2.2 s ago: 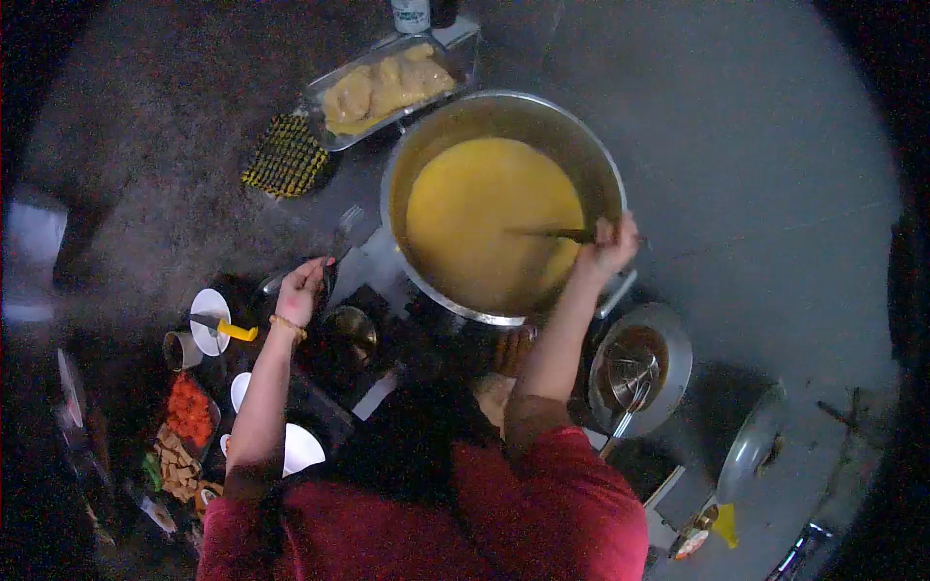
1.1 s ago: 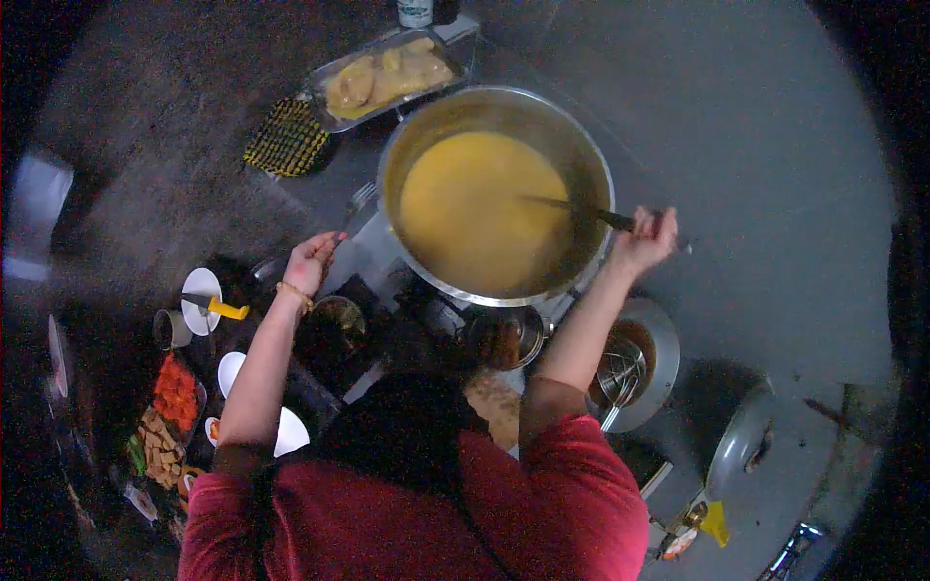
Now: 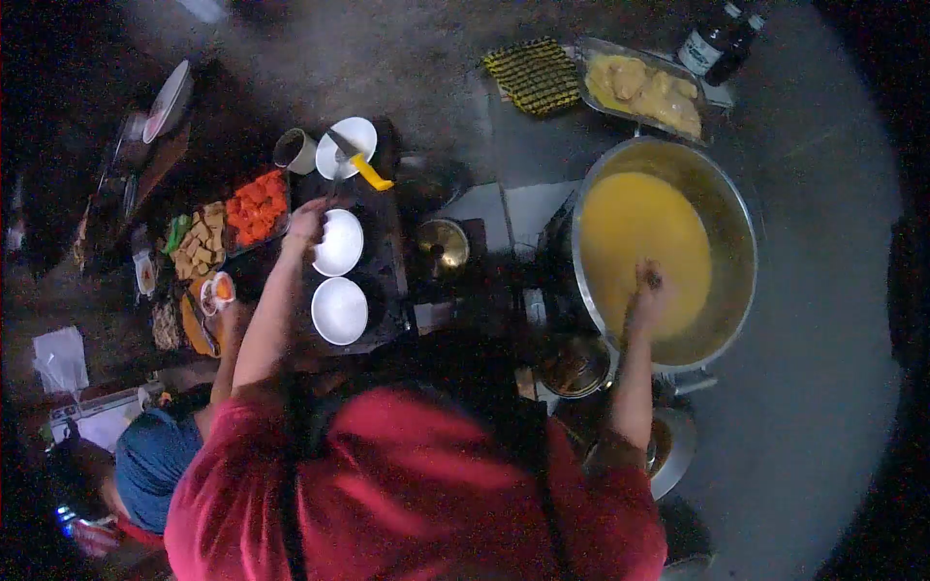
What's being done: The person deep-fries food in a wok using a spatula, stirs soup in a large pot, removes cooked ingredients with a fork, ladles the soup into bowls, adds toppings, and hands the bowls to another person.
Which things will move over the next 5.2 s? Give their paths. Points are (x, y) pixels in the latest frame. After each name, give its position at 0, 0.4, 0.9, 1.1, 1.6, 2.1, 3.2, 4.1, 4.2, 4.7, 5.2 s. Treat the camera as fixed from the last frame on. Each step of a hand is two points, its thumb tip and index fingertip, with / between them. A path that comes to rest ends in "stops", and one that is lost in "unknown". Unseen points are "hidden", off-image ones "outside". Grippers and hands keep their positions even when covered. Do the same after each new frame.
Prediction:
long-handled metal ladle: (651, 276) (667, 264) (611, 242) (580, 241) (592, 231) (690, 290) (721, 343) (717, 349) (729, 354) (774, 385) (794, 384)
metal fork: (334, 182) (298, 180) (325, 157) stops
white soup bowl: (336, 243) (336, 243) (336, 243) (336, 243) (336, 243) (318, 239) (391, 197) (558, 172) (568, 174) (639, 204) (653, 176)
left hand: (325, 197)/(333, 195) (295, 198)/(292, 199) (315, 177)/(309, 172) (301, 183)/(295, 176) (265, 207)/(249, 202) (300, 279)/(309, 282) (368, 228)/(380, 216) (559, 188)/(546, 166) (567, 188)/(551, 162) (643, 213)/(616, 181) (637, 198)/(626, 175)
right hand: (639, 261)/(642, 274) (761, 319)/(745, 324) (544, 305)/(538, 290) (565, 227)/(572, 237) (669, 200)/(662, 198) (693, 310)/(700, 322) (780, 397)/(771, 402) (779, 421)/(757, 428) (786, 446)/(762, 452) (792, 558)/(779, 556) outside

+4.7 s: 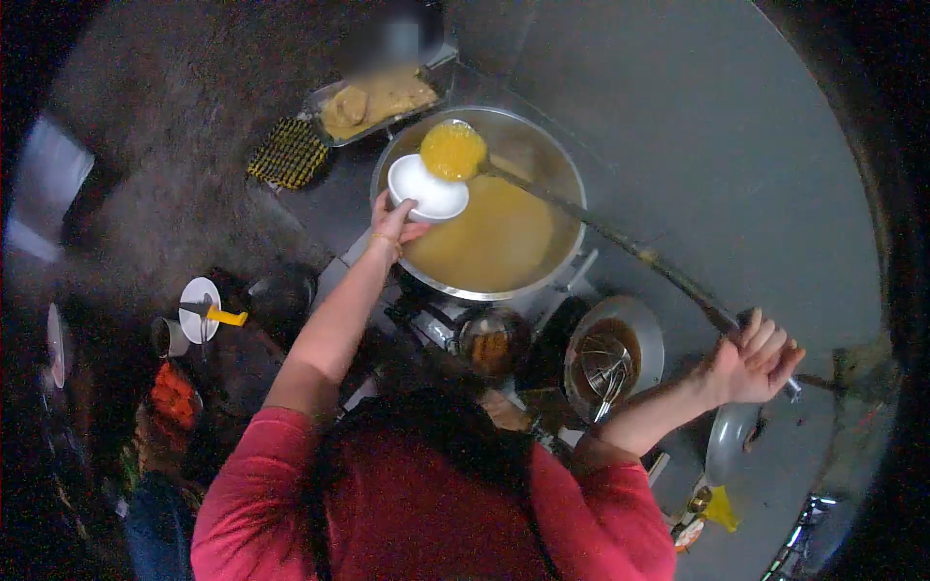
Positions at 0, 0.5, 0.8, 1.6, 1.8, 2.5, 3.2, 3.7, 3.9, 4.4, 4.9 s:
long-handled metal ladle: (610, 232) (616, 214) (507, 246) (582, 245) (588, 252) (510, 263) (587, 238) (582, 264) (522, 293) (391, 266) (366, 240)
white soup bowl: (427, 189) (422, 158) (381, 167) (417, 191) (424, 187) (364, 183) (408, 195) (379, 225) (313, 269) (222, 400) (217, 433)
left hand: (414, 197)/(386, 188) (396, 190)/(386, 179) (355, 196)/(349, 185) (395, 211)/(377, 198) (396, 211)/(378, 198) (334, 218)/(326, 201) (385, 220)/(367, 208) (340, 270)/(333, 250) (277, 331)/(266, 315) (216, 435)/(210, 429) (215, 447)/(217, 441)
right hand: (801, 349)/(778, 361) (748, 449)/(724, 437) (580, 231)/(576, 253) (790, 381)/(759, 395) (784, 423)/(754, 427) (623, 252)/(606, 279) (795, 388)/(758, 406) (764, 409)/(739, 416) (728, 380)/(697, 403) (368, 223)/(377, 226) (382, 161)/(383, 178)

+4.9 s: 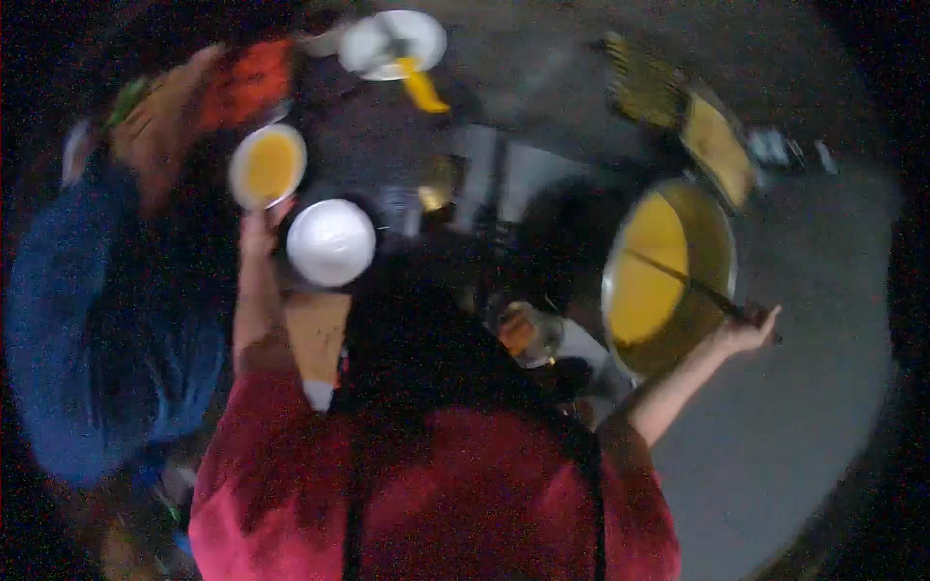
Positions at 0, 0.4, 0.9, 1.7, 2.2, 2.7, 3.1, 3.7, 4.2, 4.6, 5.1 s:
long-handled metal ladle: (690, 283) (726, 340) (772, 398) (753, 420) (754, 454) (744, 425) (739, 418) (744, 449) (738, 431) (717, 396) (753, 442)
white soup bowl: (331, 243) (350, 241) (478, 209) (707, 237) (724, 279) (736, 265) (703, 253) (722, 289) (743, 284) (721, 262) (713, 287)
left hand: (266, 190)/(271, 183) (352, 254)/(354, 252) (480, 234)/(471, 219) (717, 253)/(709, 209) (723, 284)/(718, 255) (734, 277)/(735, 243) (706, 266)/(701, 226) (717, 295)/(715, 262) (733, 290)/(736, 262) (717, 272)/(713, 239) (706, 293)/(705, 258)
right hand: (773, 303)/(758, 302) (753, 345)/(750, 350) (781, 444)/(772, 443) (754, 519)/(741, 516) outside (753, 447)/(739, 446) (741, 516)/(727, 515) outside/(705, 578) (744, 486)/(733, 480) (743, 474)/(727, 476) (737, 567)/(723, 563)

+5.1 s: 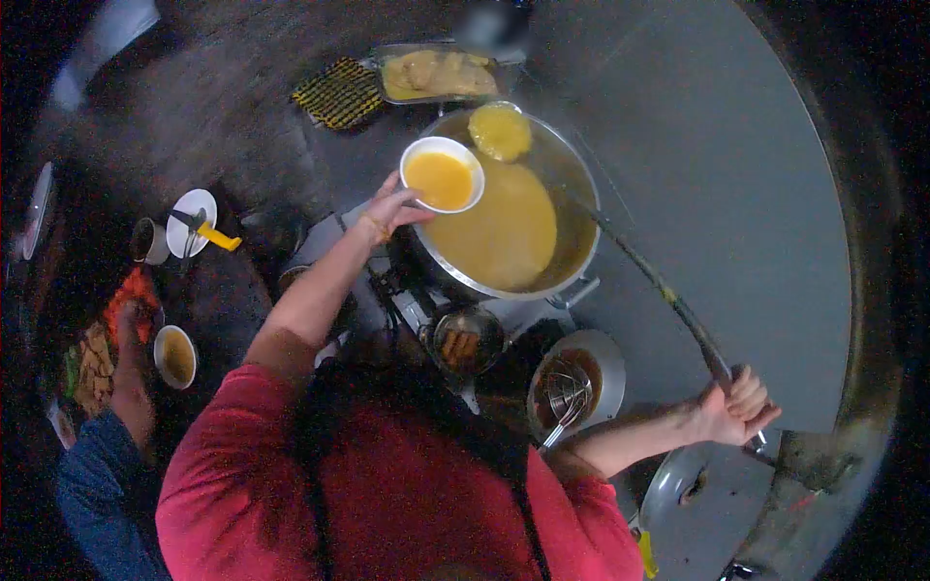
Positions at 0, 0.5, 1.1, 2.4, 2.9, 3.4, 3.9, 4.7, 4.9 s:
long-handled metal ladle: (632, 254) (615, 252) (431, 264) hidden hidden hidden hidden hidden hidden
white soup bowl: (442, 176) (435, 183) (248, 331) (204, 356) stops
small condiment spoon: hidden hidden hidden (84, 263) (94, 263) (104, 252) (100, 347) (108, 254) (107, 253)
left hand: (420, 189)/(412, 164) (409, 203)/(406, 182) (220, 383)/(208, 352) (62, 370)/(57, 365) (214, 480)/(210, 473) (232, 499)/(226, 494) (235, 485)/(239, 478) (284, 503)/(286, 498) (275, 498)/(275, 493)
right hand: (778, 406)/(746, 418) (751, 410)/(724, 419) (417, 224)/(436, 236) (78, 258)/(82, 254) (88, 250)/(94, 253) (100, 228)/(101, 234) (100, 337)/(101, 339) (106, 231)/(107, 237) (107, 224)/(107, 231)

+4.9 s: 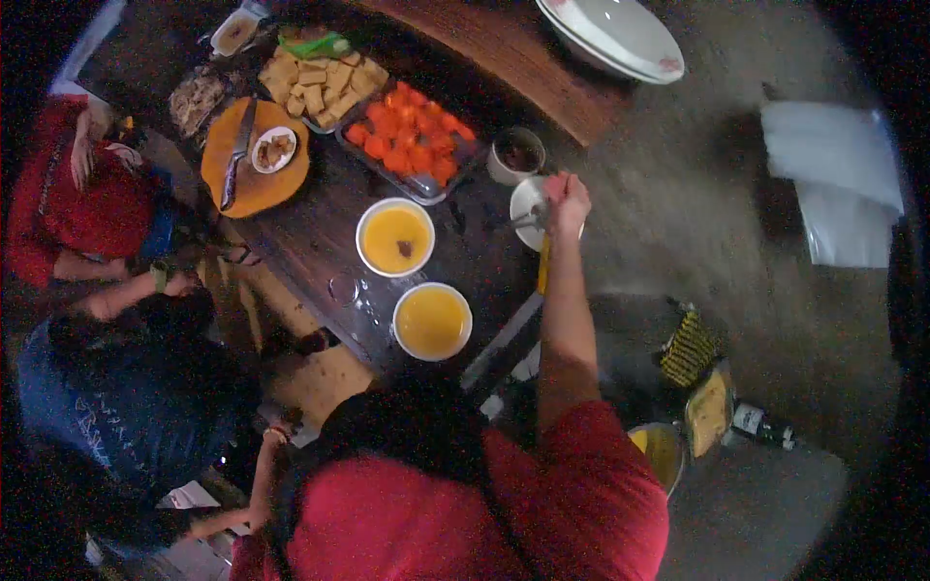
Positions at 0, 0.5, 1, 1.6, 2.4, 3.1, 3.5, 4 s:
white soup bowl: (395, 237) (395, 237) (395, 237) (385, 224) (356, 232) (232, 302) (224, 375) (232, 489)
white soup bowl: (432, 321) (432, 321) (432, 321) (416, 305) (400, 305) (361, 287) (302, 314) (235, 453)
small condiment spoon: (535, 171) (449, 299) (508, 188) hidden hidden hidden hidden hidden
left hand: (293, 407)/(295, 400) (306, 394)/(306, 384) (290, 390)/(294, 384) (343, 213)/(342, 210) (305, 232)/(310, 227) (218, 55)/(218, 39) (187, 419)/(191, 405) (223, 544)/(218, 533)
right hand: (576, 173)/(564, 171) (471, 313)/(463, 308) (504, 204)/(511, 189) (429, 341)/(437, 339) (403, 330)/(417, 316) (371, 304)/(383, 286) (304, 334)/(313, 309) (233, 475)/(226, 464)

